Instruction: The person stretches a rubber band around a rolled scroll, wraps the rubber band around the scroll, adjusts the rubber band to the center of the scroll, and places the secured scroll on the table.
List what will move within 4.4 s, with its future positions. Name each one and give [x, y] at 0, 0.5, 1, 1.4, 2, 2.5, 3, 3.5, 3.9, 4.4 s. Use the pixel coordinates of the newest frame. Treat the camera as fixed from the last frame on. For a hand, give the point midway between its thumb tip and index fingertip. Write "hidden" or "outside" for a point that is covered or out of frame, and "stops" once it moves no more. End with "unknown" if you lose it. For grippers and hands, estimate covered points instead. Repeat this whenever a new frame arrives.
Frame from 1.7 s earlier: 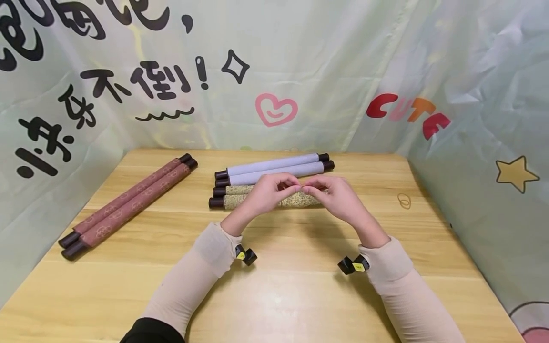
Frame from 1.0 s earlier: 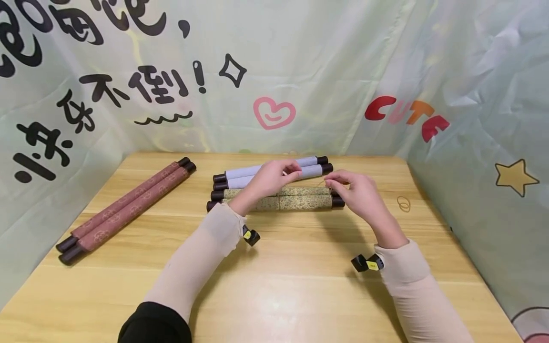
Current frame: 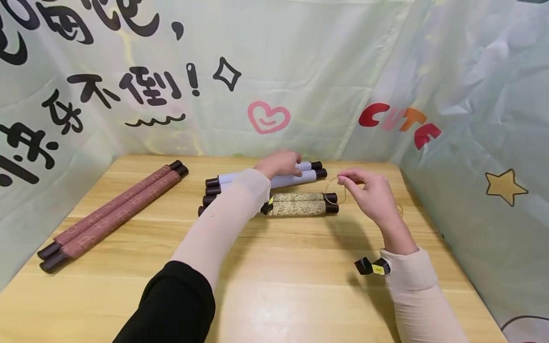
lavender rolled scroll: [268, 177] [267, 176] [267, 178] [267, 177] [265, 177] [264, 177] [259, 175] [251, 184] [248, 199] [254, 212]
yellow rubber band: [335, 191] [339, 191] [336, 191] [335, 192] [331, 192] [330, 191] [328, 192] [330, 191] [331, 185] [323, 188]
left hand: [307, 168] [307, 174] [302, 178] [302, 178] [303, 174] [302, 172] [296, 172] [289, 182] [287, 197] [295, 210]

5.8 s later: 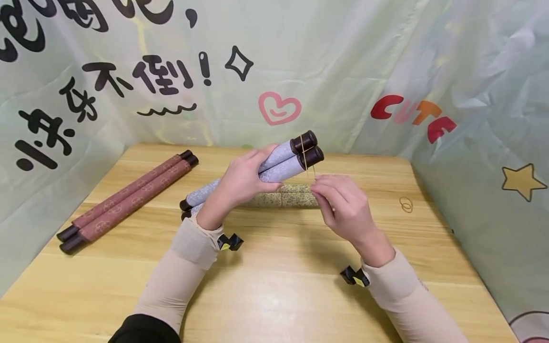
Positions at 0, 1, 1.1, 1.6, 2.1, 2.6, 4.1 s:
lavender rolled scroll: [249, 179] [238, 168] [239, 168] [235, 176] [225, 173] [231, 177] [227, 176]
yellow rubber band: [307, 160] [291, 161] [292, 165] [297, 182] [300, 185] [295, 174] [303, 187]
left hand: [285, 165] [267, 157] [269, 162] [272, 180] [274, 176] [269, 176] [276, 179]

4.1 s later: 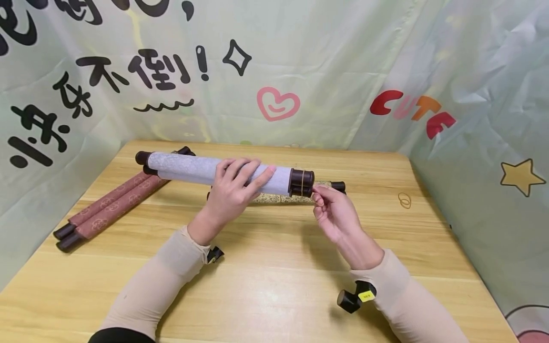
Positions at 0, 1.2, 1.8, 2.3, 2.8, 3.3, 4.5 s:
lavender rolled scroll: [226, 173] [227, 174] [223, 175] [225, 179] [238, 186] [246, 192] [250, 195]
yellow rubber band: [303, 184] [302, 181] [301, 169] [317, 174] [305, 194] [321, 205] [328, 201]
left hand: [275, 176] [274, 176] [266, 175] [267, 179] [276, 188] [288, 202] [286, 200]
right hand: [320, 187] [318, 188] [316, 185] [337, 180] [325, 188] [330, 183] [332, 188]

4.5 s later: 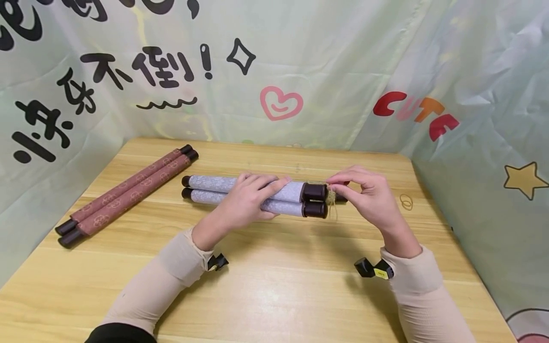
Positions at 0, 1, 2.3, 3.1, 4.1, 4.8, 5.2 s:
lavender rolled scroll: [252, 194] [254, 198] [223, 180] [235, 178] [235, 184] [235, 190] [241, 197]
yellow rubber band: [331, 201] [316, 205] [311, 194] [318, 186] [303, 171] [301, 170] [309, 179]
left hand: [289, 200] [291, 206] [290, 186] [283, 180] [276, 177] [274, 179] [278, 189]
right hand: [335, 188] [331, 187] [326, 178] [332, 177] [311, 187] [327, 176] [321, 179]

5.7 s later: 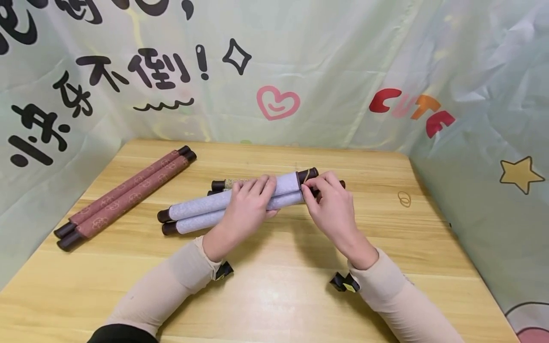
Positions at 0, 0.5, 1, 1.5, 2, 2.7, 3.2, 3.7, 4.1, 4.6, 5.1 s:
lavender rolled scroll: [240, 203] [240, 213] [239, 206] [238, 196] [232, 198] [233, 202] [243, 207] [242, 210] [258, 209] [265, 205] [274, 200]
yellow rubber band: [305, 179] [298, 183] [290, 187] [285, 180] [284, 180] [289, 190] [294, 200] [299, 214] [304, 215] [323, 213] [336, 210]
left hand: [281, 196] [289, 203] [281, 194] [271, 182] [271, 186] [276, 195] [283, 204] [286, 212] [291, 211] [277, 208] [257, 200]
right hand: [309, 188] [304, 190] [293, 199] [294, 196] [294, 195] [302, 188] [303, 200] [298, 209] [303, 209] [320, 208] [333, 204]

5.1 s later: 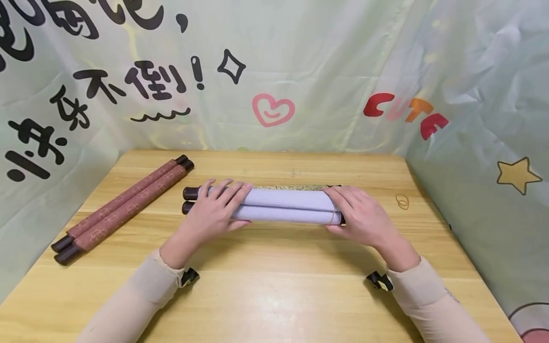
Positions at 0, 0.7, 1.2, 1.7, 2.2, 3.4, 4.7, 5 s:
lavender rolled scroll: [271, 206] [277, 202] [280, 201] [280, 210] [278, 204] [281, 211] [279, 212] [282, 217]
yellow rubber band: [333, 213] [342, 204] [341, 203] [338, 217] [333, 204] [330, 214] [327, 216] hidden
left hand: [255, 205] [243, 202] [244, 204] [248, 208] [245, 206] [251, 211] [250, 212] [254, 216]
right hand: [330, 208] [338, 202] [342, 200] [331, 212] [337, 209] [327, 214] [323, 215] [314, 222]

